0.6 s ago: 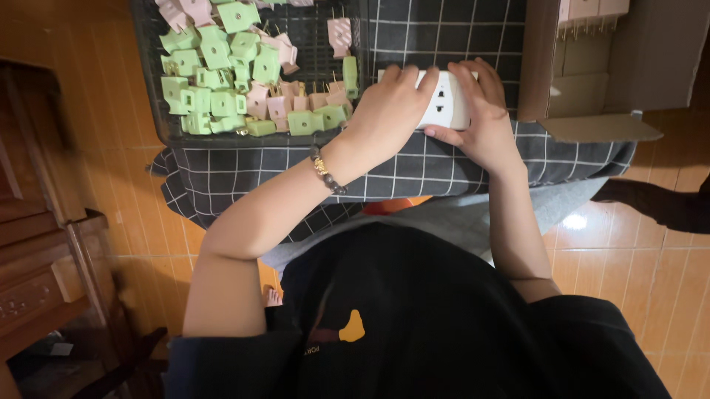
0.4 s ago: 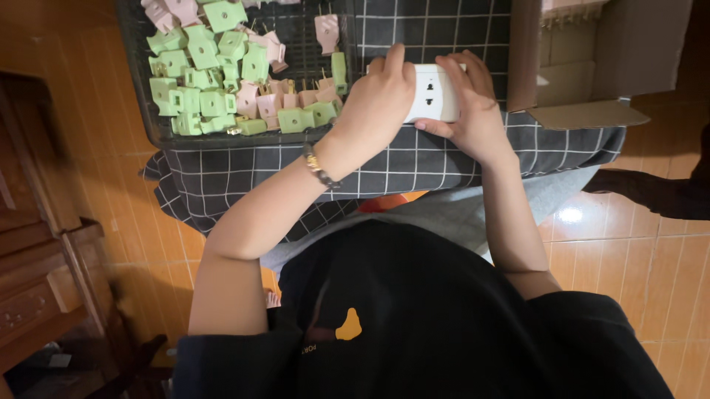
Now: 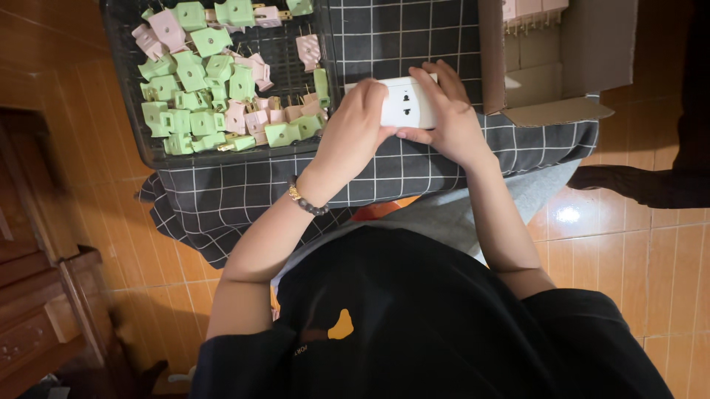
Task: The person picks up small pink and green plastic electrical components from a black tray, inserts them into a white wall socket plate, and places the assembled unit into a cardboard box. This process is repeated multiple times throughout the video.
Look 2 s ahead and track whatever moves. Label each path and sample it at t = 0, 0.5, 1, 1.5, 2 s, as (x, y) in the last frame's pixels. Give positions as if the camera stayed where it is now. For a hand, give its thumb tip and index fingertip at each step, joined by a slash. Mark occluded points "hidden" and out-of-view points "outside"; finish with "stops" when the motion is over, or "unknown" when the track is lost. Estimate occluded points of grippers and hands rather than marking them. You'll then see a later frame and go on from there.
pink plastic plug: hidden (375, 116) (529, 81) (514, 82) (511, 88)
left hand: (391, 125)/(381, 100) (395, 126)/(376, 97) (414, 190)/(416, 165) (413, 192)/(418, 186) (410, 188)/(414, 185)
right hand: (396, 134)/(413, 73) (398, 138)/(424, 67) (528, 80)/(538, 76) (523, 72)/(508, 58) (509, 88)/(509, 73)

